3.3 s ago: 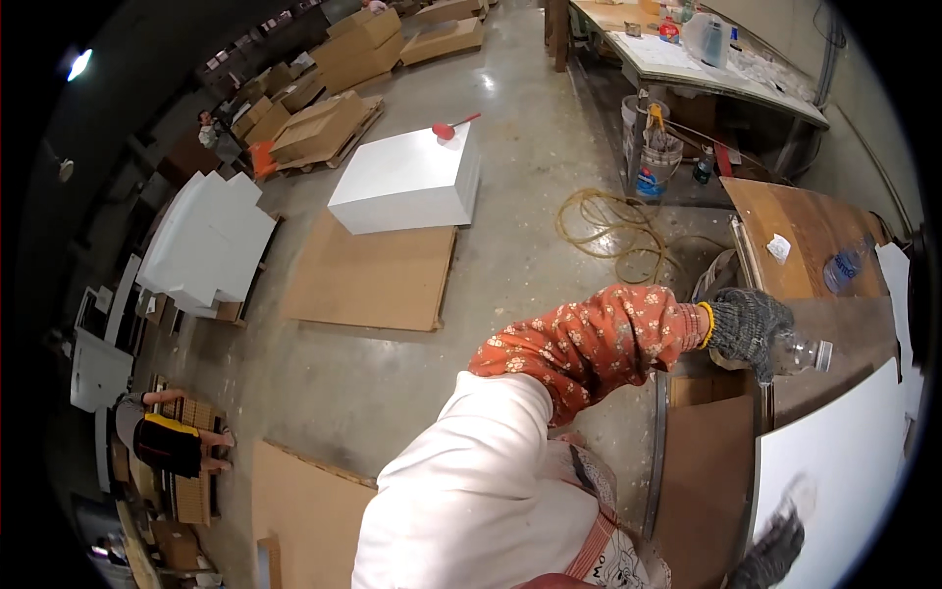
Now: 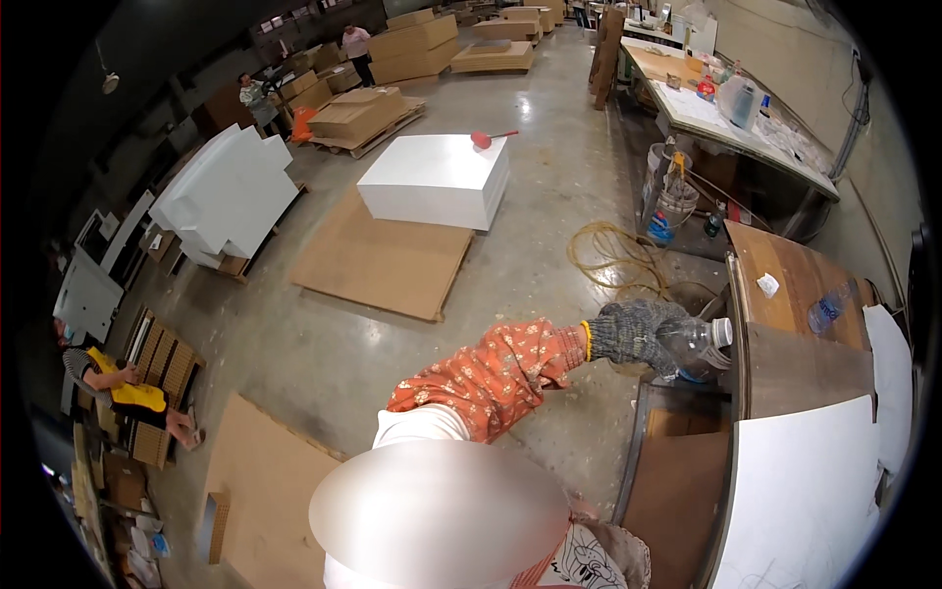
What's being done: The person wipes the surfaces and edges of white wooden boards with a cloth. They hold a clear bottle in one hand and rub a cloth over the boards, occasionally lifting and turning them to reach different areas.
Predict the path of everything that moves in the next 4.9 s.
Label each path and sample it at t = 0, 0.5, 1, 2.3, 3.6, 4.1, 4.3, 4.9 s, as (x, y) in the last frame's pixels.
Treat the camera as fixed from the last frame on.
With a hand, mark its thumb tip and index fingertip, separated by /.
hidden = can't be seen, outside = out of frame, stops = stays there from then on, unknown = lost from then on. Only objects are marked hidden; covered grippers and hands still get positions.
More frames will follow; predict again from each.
clear plastic bottle with white cap: (692, 340) (664, 339) (689, 350) (758, 451) (764, 396) (774, 440) (769, 396) (719, 330)
white wiping cloth: hidden hidden hidden (762, 574) (772, 513) (762, 567) (769, 550) (765, 501)
left hand: (666, 374)/(683, 331) (650, 378)/(664, 331) (669, 388)/(684, 343) (754, 427)/(787, 438) (741, 421)/(758, 387) (767, 457)/(777, 444) (753, 417)/(772, 404) (702, 361)/(726, 332)

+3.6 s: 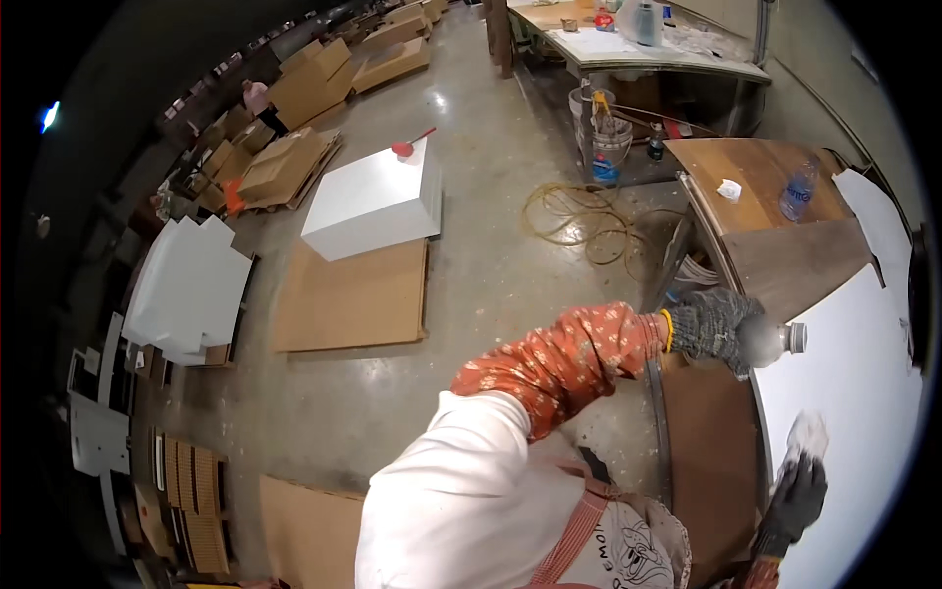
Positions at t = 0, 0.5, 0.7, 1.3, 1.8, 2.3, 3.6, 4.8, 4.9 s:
clear plastic bottle with white cap: (762, 340) (785, 378) (768, 337) (698, 285) (666, 293) (696, 280) (800, 281) stops
white wiping cloth: (805, 442) (808, 499) (812, 478) (794, 434) (775, 291) (833, 341) (771, 348) hidden hidden
large white wooden board: (842, 427) (842, 427) (842, 427) (842, 427) (842, 427) (842, 427) (860, 321) (763, 175) (763, 175)
left hand: (745, 373)/(755, 332) (783, 399)/(790, 380) (757, 363)/(774, 343) (688, 323)/(705, 284) (659, 319)/(667, 283) (682, 303)/(700, 264) (793, 273)/(811, 272) (788, 298)/(800, 268) (788, 298)/(798, 270)
right hand: (795, 466)/(807, 452) (788, 527)/(809, 513) (802, 506)/(811, 494) (785, 441)/(790, 442) (771, 318)/(771, 319) (824, 356)/(825, 361) (764, 361)/(781, 366) (850, 332)/(860, 330) (834, 353)/(846, 350)

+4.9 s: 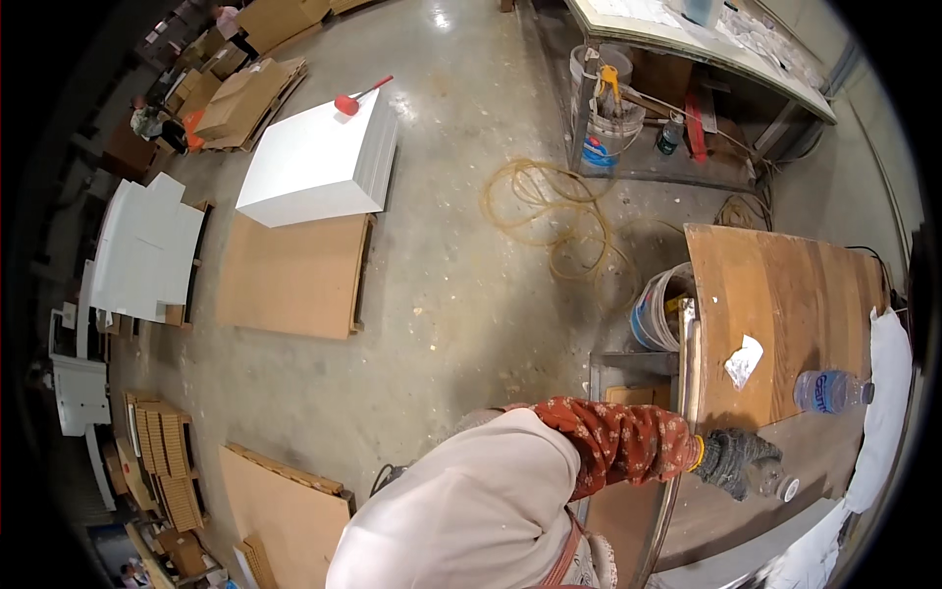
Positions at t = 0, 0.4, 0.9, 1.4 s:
clear plastic bottle with white cap: (765, 477) (758, 494) (753, 422) (732, 469)
white wiping cloth: hidden hidden (740, 572) outside
left hand: (736, 499)/(771, 459) (716, 514)/(767, 473) (735, 457)/(759, 425) (694, 508)/(739, 460)
right hand: (731, 584)/(746, 585) (782, 568)/(791, 556) (731, 579)/(733, 579) outside

